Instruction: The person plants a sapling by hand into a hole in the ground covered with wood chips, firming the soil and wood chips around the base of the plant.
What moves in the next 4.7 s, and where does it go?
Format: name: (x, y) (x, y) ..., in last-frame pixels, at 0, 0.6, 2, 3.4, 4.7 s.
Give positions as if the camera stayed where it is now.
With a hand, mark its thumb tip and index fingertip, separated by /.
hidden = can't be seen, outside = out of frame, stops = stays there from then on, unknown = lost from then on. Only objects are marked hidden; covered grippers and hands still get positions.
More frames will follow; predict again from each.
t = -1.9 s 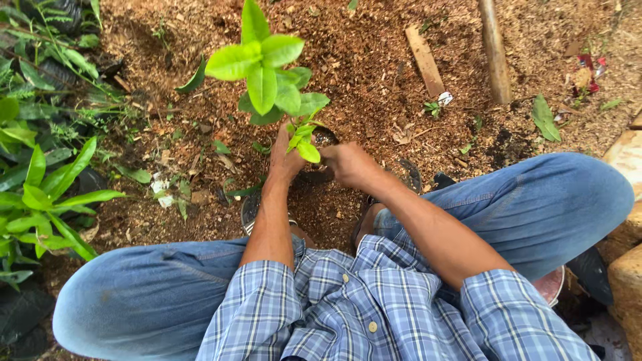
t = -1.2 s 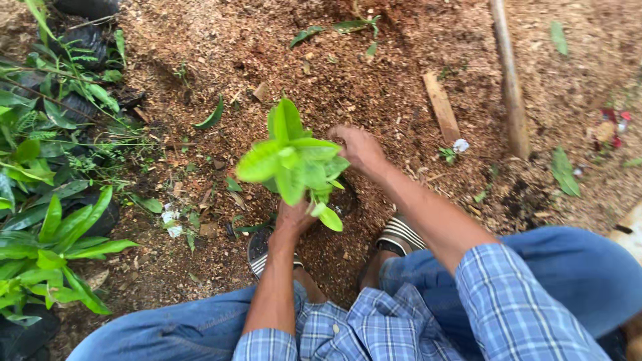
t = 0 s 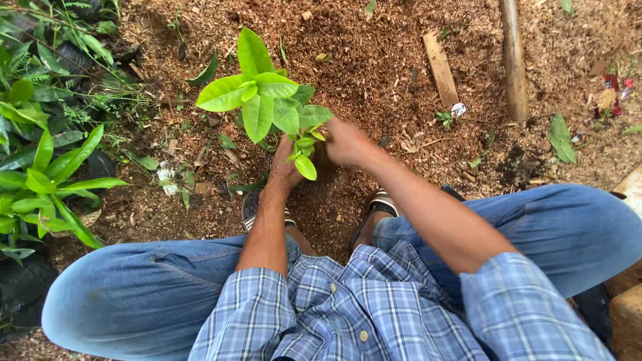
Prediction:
broad-leaved sapling in black bag: (281, 118) (296, 127) (324, 167) (329, 174) (291, 156)
left hand: (313, 152)/(305, 134) (314, 161)/(307, 136) (312, 150)/(307, 148) (312, 162)/(310, 163) (325, 172)/(317, 148)
right hand: (326, 146)/(314, 112) (318, 166)/(316, 143) (335, 174)/(329, 159) (339, 173)/(336, 175) (341, 163)/(336, 145)

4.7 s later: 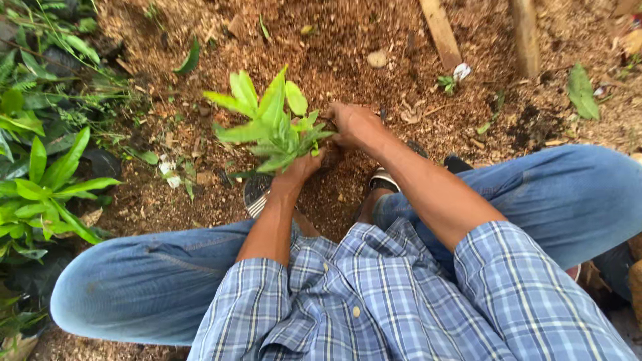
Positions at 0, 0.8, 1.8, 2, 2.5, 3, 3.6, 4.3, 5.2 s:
broad-leaved sapling in black bag: (286, 135) (295, 125) (304, 128) (297, 132) (339, 101) (269, 109) (331, 138) (348, 142) (315, 97)
left hand: (323, 149)/(313, 124) (323, 143)/(307, 127) (314, 135)/(306, 125) (314, 133)/(307, 126) (311, 105)/(307, 102) (279, 101)/(271, 96) (306, 121)/(304, 117) (324, 137)/(308, 101) (315, 142)/(306, 114)
right hand: (338, 138)/(332, 119) (334, 129)/(331, 123) (322, 132)/(313, 112) (343, 130)/(328, 110) (344, 108)/(338, 95) (268, 68)/(270, 62) (327, 69)/(316, 80) (341, 147)/(337, 134) (335, 134)/(323, 116)

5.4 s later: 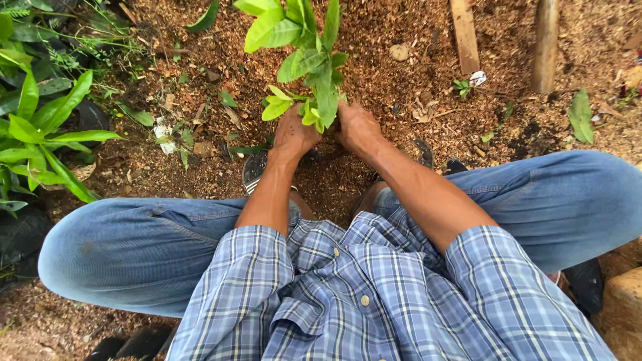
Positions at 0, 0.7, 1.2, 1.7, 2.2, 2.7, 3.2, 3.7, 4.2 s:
broad-leaved sapling in black bag: (313, 80) (312, 119) (309, 94) (312, 92) (323, 90) (338, 88) (331, 85) stops
left hand: (318, 123)/(319, 111) (318, 125)/(313, 106) (318, 124)/(313, 104) (321, 121)/(317, 97) (326, 126)/(319, 103) (333, 125)/(321, 97) (313, 95)/(316, 93) (313, 125)/(312, 95) (318, 123)/(312, 93)
right hand: (337, 132)/(331, 104) (326, 131)/(326, 117) (362, 151)/(358, 142) (353, 118)/(342, 109) (353, 128)/(357, 121) (360, 120)/(353, 107) (340, 98)/(328, 94) (359, 145)/(358, 122) (351, 128)/(337, 101)

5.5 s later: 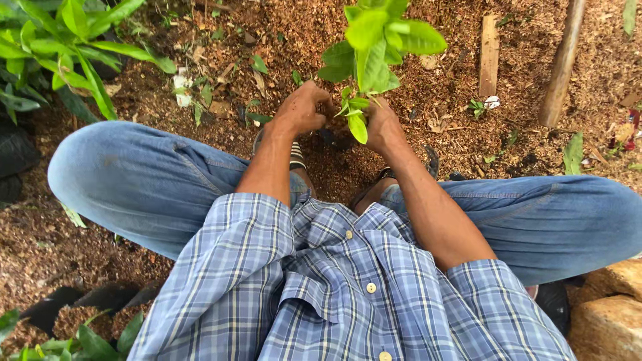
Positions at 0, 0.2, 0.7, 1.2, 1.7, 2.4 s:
broad-leaved sapling in black bag: (361, 72) (365, 71) (363, 74) (352, 71) (354, 79) (377, 61)
left hand: (323, 122)/(330, 108) (315, 120)/(322, 110) (328, 120)/(331, 99) (339, 127)/(338, 98) (335, 123)/(335, 92) (343, 107)/(350, 84)
right hand: (353, 125)/(354, 104) (351, 125)/(362, 96) (348, 127)/(356, 102) (372, 126)/(370, 118) (370, 128)/(367, 124) (391, 84)/(392, 75)

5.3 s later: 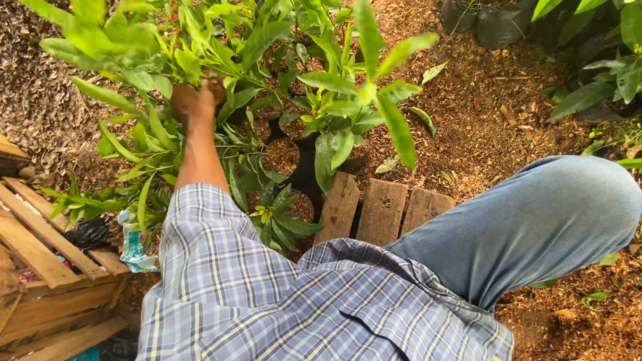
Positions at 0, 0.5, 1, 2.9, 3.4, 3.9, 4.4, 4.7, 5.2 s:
narrow-leaved sapling in black bag: outside outside outside (569, 91) (556, 81) (521, 34) outside outside outside
left hand: (202, 79)/(198, 87) (203, 84)/(195, 79) (353, 103)/(357, 77) (572, 81)/(581, 55) (573, 81)/(583, 57) (540, 69)/(554, 59) outside outside (520, 346)/(517, 333)

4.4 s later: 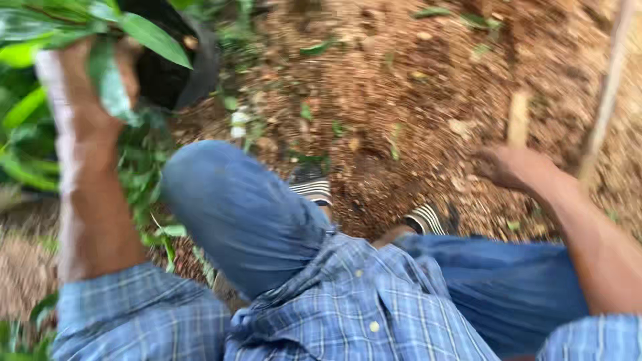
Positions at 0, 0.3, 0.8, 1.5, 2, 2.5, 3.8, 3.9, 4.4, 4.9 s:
narrow-leaved sapling in black bag: (135, 45) (337, 59) (365, 134) (385, 136) (395, 135) (410, 138) (389, 135) (389, 136) (394, 142) (410, 147)
left hand: (126, 56)/(126, 58) (314, 54)/(300, 49) (368, 161)/(360, 159) (372, 162)/(371, 156) (382, 164)/(380, 153) (387, 162)/(386, 145) (379, 169)/(380, 163) (378, 168)/(378, 162) (378, 170)/(378, 160) (378, 168)/(385, 159)
right hand: (479, 172)/(472, 155) (475, 173)/(465, 153) (476, 186)/(462, 167) (395, 163)/(390, 156) (388, 174)/(389, 159) (396, 174)/(400, 166) (390, 174)/(394, 166) (389, 176)/(395, 166) (395, 172)/(396, 167) (407, 189)/(411, 186)

